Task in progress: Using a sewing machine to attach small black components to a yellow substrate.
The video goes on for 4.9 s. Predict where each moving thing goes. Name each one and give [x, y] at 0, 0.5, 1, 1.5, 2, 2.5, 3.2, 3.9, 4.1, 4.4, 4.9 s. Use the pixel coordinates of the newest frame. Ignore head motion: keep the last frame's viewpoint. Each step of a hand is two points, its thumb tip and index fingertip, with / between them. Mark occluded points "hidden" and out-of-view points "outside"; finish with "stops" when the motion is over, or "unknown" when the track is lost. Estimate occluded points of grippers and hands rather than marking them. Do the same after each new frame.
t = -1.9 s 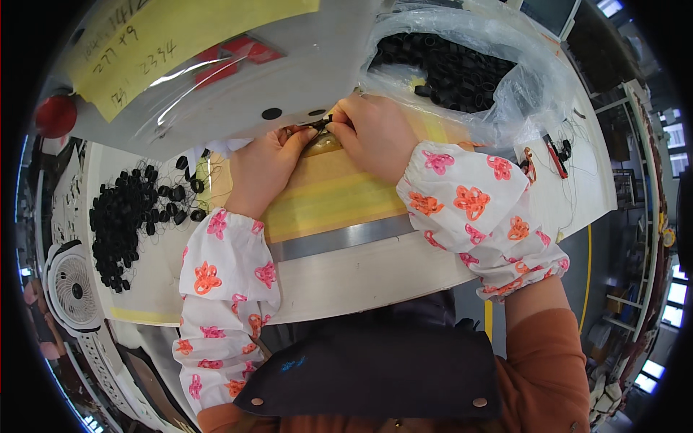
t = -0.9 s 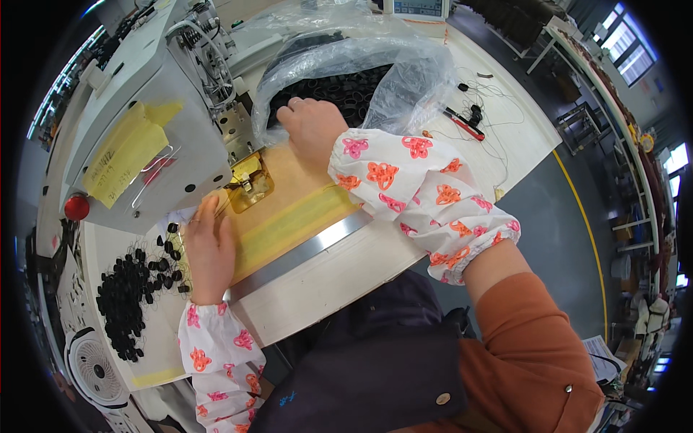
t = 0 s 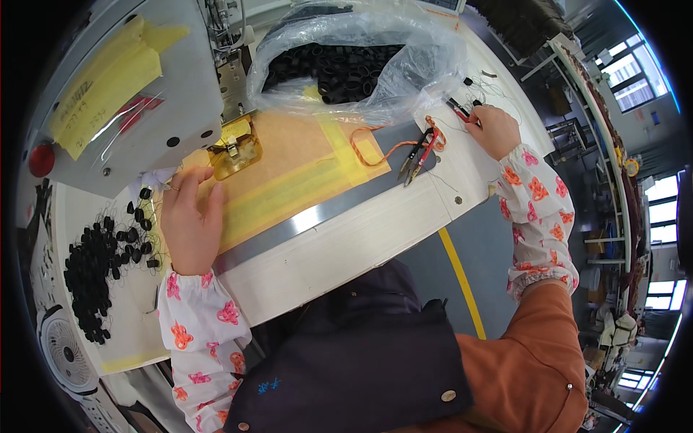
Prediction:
red and black thread snips: [461, 113] [496, 84] [347, 146] [272, 226] [259, 238] [137, 334] [172, 351] hidden hidden hidden hidden
small black elastic loop: [331, 152] [359, 159] [386, 167] [359, 213] [335, 253] hidden hidden hidden hidden hidden hidden
left hand: [215, 188]/[209, 173] [205, 233]/[200, 224] [300, 236]/[293, 212] [257, 223]/[279, 205] [245, 238]/[263, 216] [120, 341]/[122, 319] [166, 354]/[166, 353] [160, 340]/[154, 343] [157, 332]/[151, 335] stops
right hand: [470, 123]/[474, 119] [492, 94]/[496, 104] [361, 184]/[370, 177] [325, 224]/[334, 207] [311, 263]/[327, 254] [460, 103]/[469, 90] [231, 325]/[225, 324] [218, 332]/[208, 337] [218, 334]/[208, 337] [215, 336]/[207, 339] [213, 340]/[207, 340]

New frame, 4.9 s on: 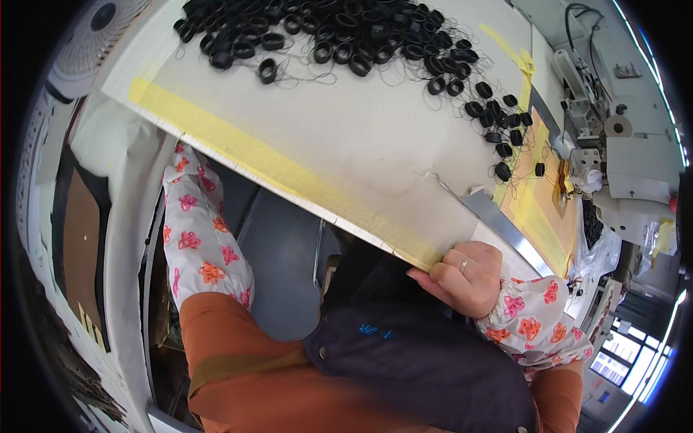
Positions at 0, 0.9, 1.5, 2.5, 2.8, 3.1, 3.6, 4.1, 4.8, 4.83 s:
thread snips with orange cord: [569, 287] [569, 287] [569, 287] [569, 287] [569, 287] [558, 283] [581, 292] stops
small black elastic loop: hidden hidden hidden hidden hidden hidden [590, 291] [555, 212] [560, 217] [558, 218]
bunch of threaded black loops: [500, 124] [500, 124] [500, 124] [500, 124] [500, 124] [507, 129] [472, 69] [505, 90] stops
left hand: [204, 134]/[195, 127] [260, 120]/[256, 111] [247, 150]/[244, 144] [269, 198]/[270, 198] [358, 252]/[360, 240] [493, 163]/[509, 144] [476, 89]/[484, 66] [536, 183]/[534, 165] [554, 218]/[552, 206] [553, 221]/[552, 209]
right hand: [420, 273]/[447, 278] [411, 276]/[420, 273] [408, 278]/[419, 276] [394, 272]/[405, 253] [553, 282]/[567, 274] [553, 294]/[563, 284] [585, 291]/[590, 279] [554, 213]/[555, 201] [560, 224]/[565, 196] [560, 225]/[565, 196]

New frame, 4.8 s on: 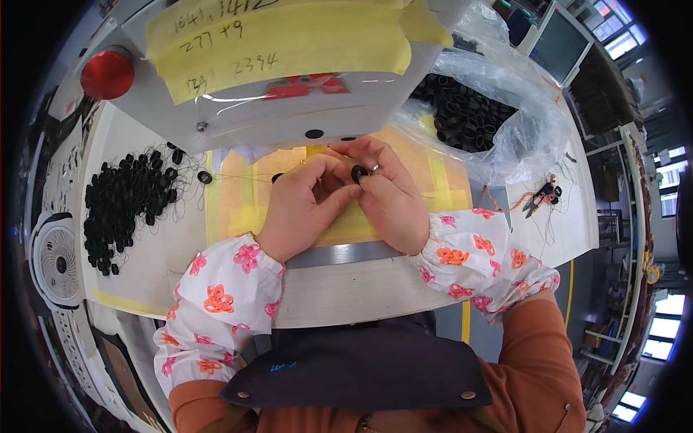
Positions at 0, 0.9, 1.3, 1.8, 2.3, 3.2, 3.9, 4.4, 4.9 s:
small black elastic loop: [360, 173] [345, 170] [331, 176] [314, 182] [333, 156] [332, 149] [330, 148] [332, 142] [332, 169]
left hand: [349, 185]/[338, 173] [334, 180]/[332, 170] [335, 196]/[332, 185] [340, 186]/[329, 181] [326, 163]/[320, 156] [324, 149]/[316, 146] [322, 150]/[309, 153] [323, 148]/[305, 157] [314, 190]/[318, 183]
right hand: [365, 179]/[349, 141] [351, 179]/[353, 162] [339, 206]/[320, 182] [349, 192]/[342, 181] [342, 164]/[347, 152] [350, 148]/[356, 147] [342, 147]/[349, 142] [347, 145]/[355, 145] [353, 161]/[360, 154]

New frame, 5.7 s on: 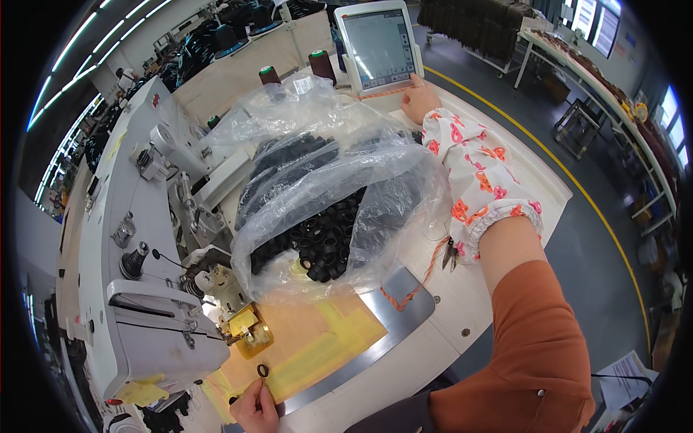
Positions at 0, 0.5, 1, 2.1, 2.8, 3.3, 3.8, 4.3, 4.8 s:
small black elastic loop: hidden hidden hidden [284, 384] [255, 335] [253, 329] [256, 328] [255, 331] [255, 323]
left hand: [261, 388]/[258, 382] [265, 391]/[260, 380] [267, 381]/[265, 371] [269, 364]/[269, 359] [256, 343]/[251, 333] [250, 335]/[250, 331] [250, 333]/[252, 330] [249, 333]/[245, 333] [252, 332]/[252, 332]
right hand: [404, 105]/[406, 101] [404, 105]/[409, 101] [387, 96]/[386, 93] [285, 389]/[279, 384] [263, 335]/[266, 330] [261, 327]/[265, 324] stops

